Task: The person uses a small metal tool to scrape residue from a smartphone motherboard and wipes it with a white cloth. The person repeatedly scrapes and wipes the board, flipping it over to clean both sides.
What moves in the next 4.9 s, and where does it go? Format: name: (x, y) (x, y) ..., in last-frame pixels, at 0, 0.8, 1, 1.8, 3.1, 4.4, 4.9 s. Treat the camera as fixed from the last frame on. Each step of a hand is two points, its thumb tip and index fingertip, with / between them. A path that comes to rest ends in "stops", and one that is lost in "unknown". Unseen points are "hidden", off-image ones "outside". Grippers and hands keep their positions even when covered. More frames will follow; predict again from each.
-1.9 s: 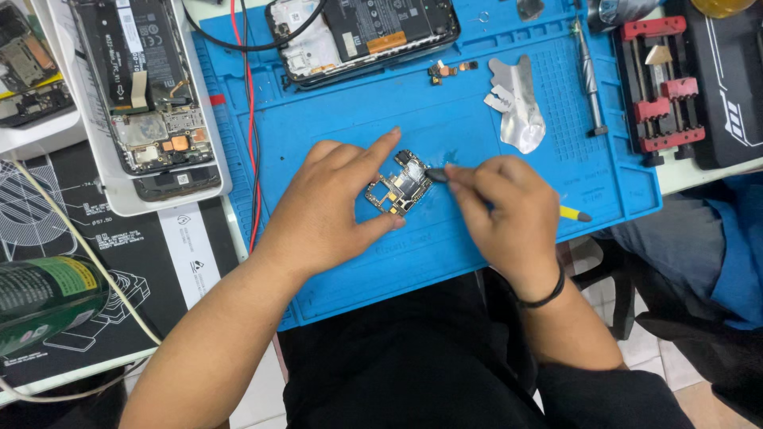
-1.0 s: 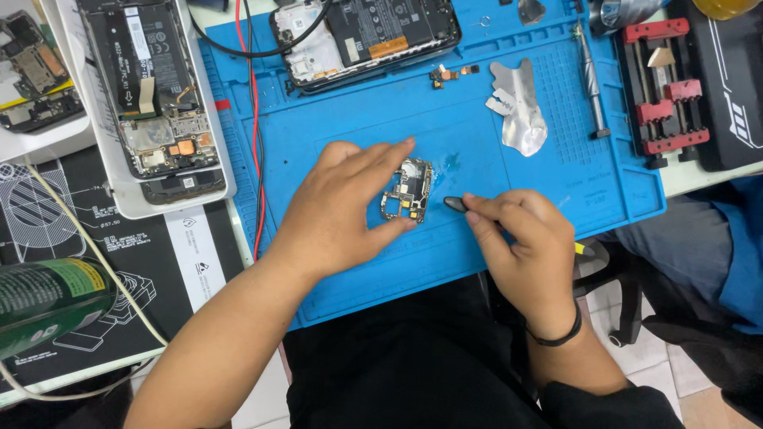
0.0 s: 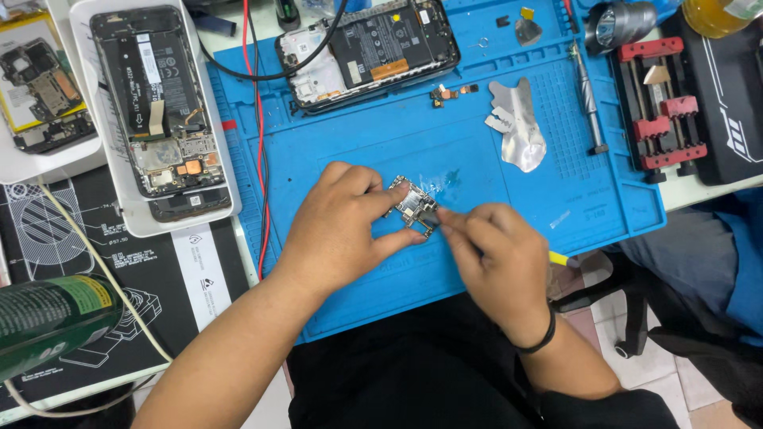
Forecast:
black and yellow toothbrush: (501, 237) (494, 242) (488, 244) hidden (513, 210) (494, 212) (493, 206)
left hand: (418, 243)/(407, 190) (404, 213)/(402, 205) (404, 213)/(404, 204) (411, 217)/(401, 187) (408, 234)/(411, 155) (407, 239)/(413, 148) (407, 243)/(407, 146)
right hand: (444, 227)/(445, 217) (431, 225)/(442, 227) (426, 232)/(426, 221) outside (462, 197)/(463, 194) (438, 219)/(433, 206) (443, 206)/(433, 195)

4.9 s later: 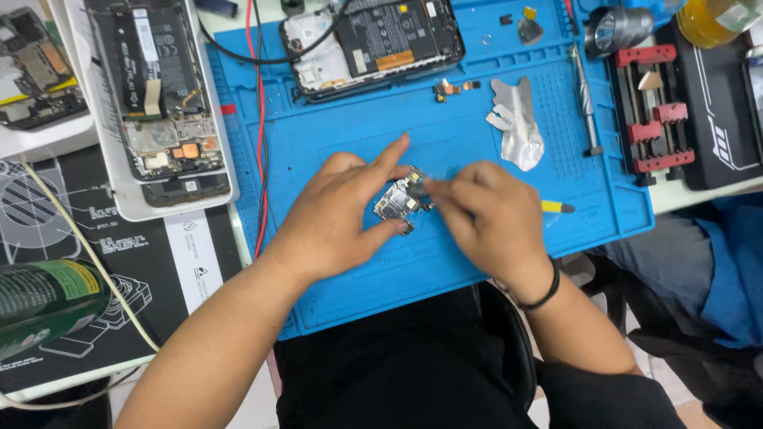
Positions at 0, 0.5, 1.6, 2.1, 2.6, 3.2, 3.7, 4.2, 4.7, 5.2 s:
black and yellow toothbrush: (490, 198) (490, 190) (505, 192) (491, 213) (517, 193) (503, 212) (531, 225) (531, 229) (518, 238) (492, 233)
left hand: (404, 233)/(408, 135) (407, 229)/(395, 114) (386, 218)/(393, 119) (386, 216)/(399, 124) (383, 218)/(396, 131) (388, 218)/(398, 132) (411, 231)/(409, 131) (417, 228)/(429, 143) (397, 206)/(404, 154) (402, 214)/(394, 179)
right hand: (440, 197)/(431, 185) (438, 185)/(431, 171) (452, 197)/(444, 181) (439, 224)/(434, 214) (458, 195)/(461, 190) (449, 220)/(467, 223) (497, 214)/(498, 198) (499, 217)/(501, 201) (476, 226)/(476, 212) (440, 226)/(435, 216)

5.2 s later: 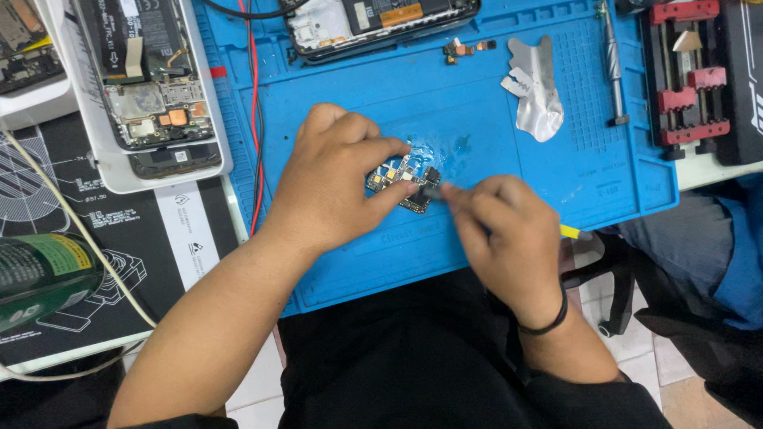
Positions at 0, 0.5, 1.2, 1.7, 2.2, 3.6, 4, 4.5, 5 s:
smartphone motherboard: (404, 181) (410, 183) (417, 170) (420, 174) (419, 180) (423, 181) (416, 157) (419, 178) (436, 159)
black and yellow toothbrush: (507, 214) outside outside (721, 98) (528, 194) (538, 176) (535, 121) stops
small metal shield cover: hidden hidden hidden hidden hidden hidden hidden (413, 163) (435, 134)
left hand: (409, 192)/(401, 153) (420, 184)/(395, 152) (414, 213)/(414, 147) (418, 219)/(441, 131) (430, 227)/(437, 112) (421, 224)/(444, 116) (411, 157)/(412, 153) (401, 138)/(414, 154) (419, 181)/(424, 112)
right hand: (450, 206)/(446, 195) outside outside (630, 124)/(631, 103) (465, 183)/(469, 181) (496, 168)/(491, 131) (451, 186)/(453, 158) (445, 198)/(453, 166) (461, 186)/(475, 161)

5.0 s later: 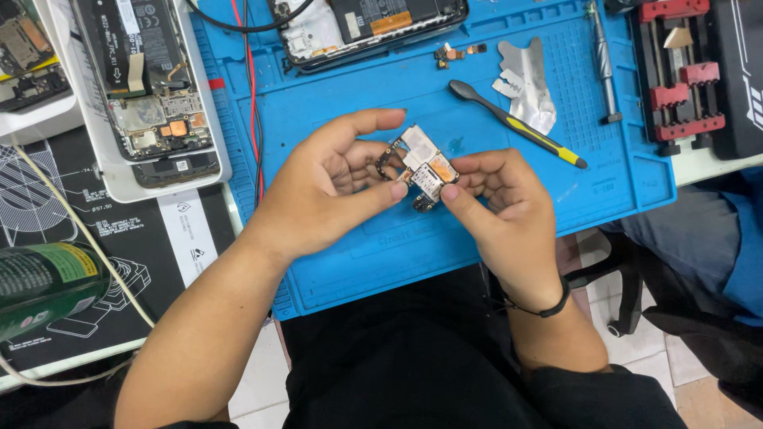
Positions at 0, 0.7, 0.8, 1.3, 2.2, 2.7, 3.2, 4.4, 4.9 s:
smartphone motherboard: (417, 166) (416, 173) (413, 176) (414, 209) (421, 151) (407, 180) (406, 185) (406, 189) (404, 192)
small metal shield cover: (416, 142) (431, 149) (431, 157) (426, 164) (419, 178) (396, 202) (397, 205) stops
left hand: (399, 189)/(403, 120) (397, 187)/(400, 113) (397, 183)/(398, 112) (405, 205)/(383, 91) (425, 211)/(398, 114) (405, 223)/(399, 142) (407, 240)/(399, 119) (405, 232)/(400, 103) (403, 234)/(398, 105)
right hand: (445, 192)/(458, 167) (438, 206)/(451, 167) (428, 216)/(442, 165) (447, 188)/(438, 175) (441, 193)/(440, 175) (477, 164)/(484, 143) (482, 143)/(463, 116) (705, 37)/(691, 7) unknown

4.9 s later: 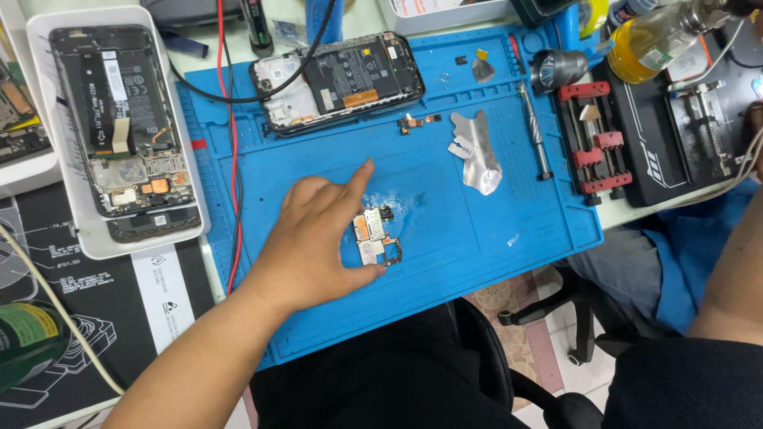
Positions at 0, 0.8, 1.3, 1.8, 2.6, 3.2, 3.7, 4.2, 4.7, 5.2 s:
smartphone motherboard: (376, 236) (370, 223) (372, 226) (369, 222) (375, 224) (371, 223) (377, 227) (381, 214) (379, 195) (381, 202)
black and yellow toothbrush: hidden (458, 219) (455, 230) (468, 235) (472, 254) (464, 258) (494, 191) stops
small metal shield cover: (368, 253) (365, 238) (368, 241) (365, 237) (376, 240) (375, 241) (385, 245) (392, 224) (393, 200) (395, 206)
left hand: (376, 274)/(367, 162) (380, 261)/(354, 153) (383, 260)/(359, 154) (381, 257)/(358, 156) (378, 258)/(366, 164) (365, 220)/(365, 167) (372, 242)/(374, 187) (377, 227)/(356, 199) (374, 217)/(355, 185) (374, 221)/(358, 207)

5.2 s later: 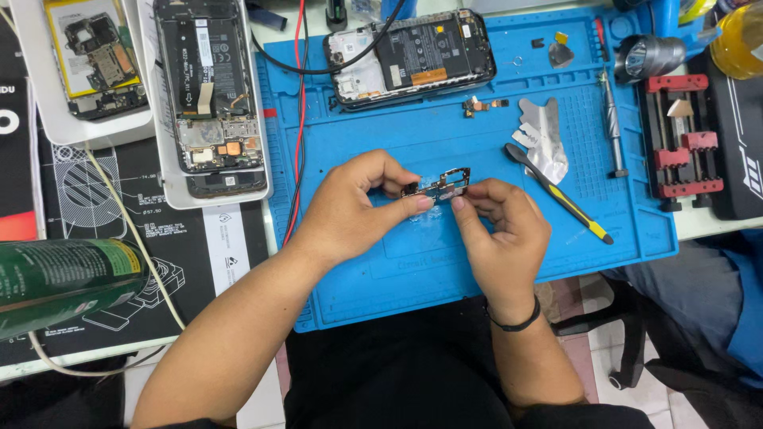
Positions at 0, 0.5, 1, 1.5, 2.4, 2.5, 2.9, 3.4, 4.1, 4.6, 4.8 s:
smartphone motherboard: (436, 188) (436, 193) (439, 189) (429, 174) (438, 186) (436, 187) (439, 195) (439, 197) (440, 197) (437, 195) (421, 181)
small metal shield cover: (451, 194) (448, 200) (453, 197) (448, 215) hidden hidden hidden hidden hidden hidden (477, 209)
left hand: (427, 207)/(413, 191) (426, 208)/(411, 195) (430, 205)/(411, 193) (421, 187)/(402, 165) (424, 201)/(411, 170) (425, 201)/(413, 168) (426, 209)/(417, 171) (424, 209)/(417, 173) (430, 211)/(421, 179) (426, 207)/(418, 173) (413, 193)/(404, 162)
right hand: (456, 199)/(471, 187) (431, 210)/(471, 196) (436, 205)/(472, 197) (446, 213)/(466, 211) (461, 221)/(487, 182) (458, 222)/(483, 185) (455, 235)/(483, 204) (453, 245)/(479, 212) (464, 230)/(486, 205) (462, 232)/(484, 201) (497, 218)/(517, 190)

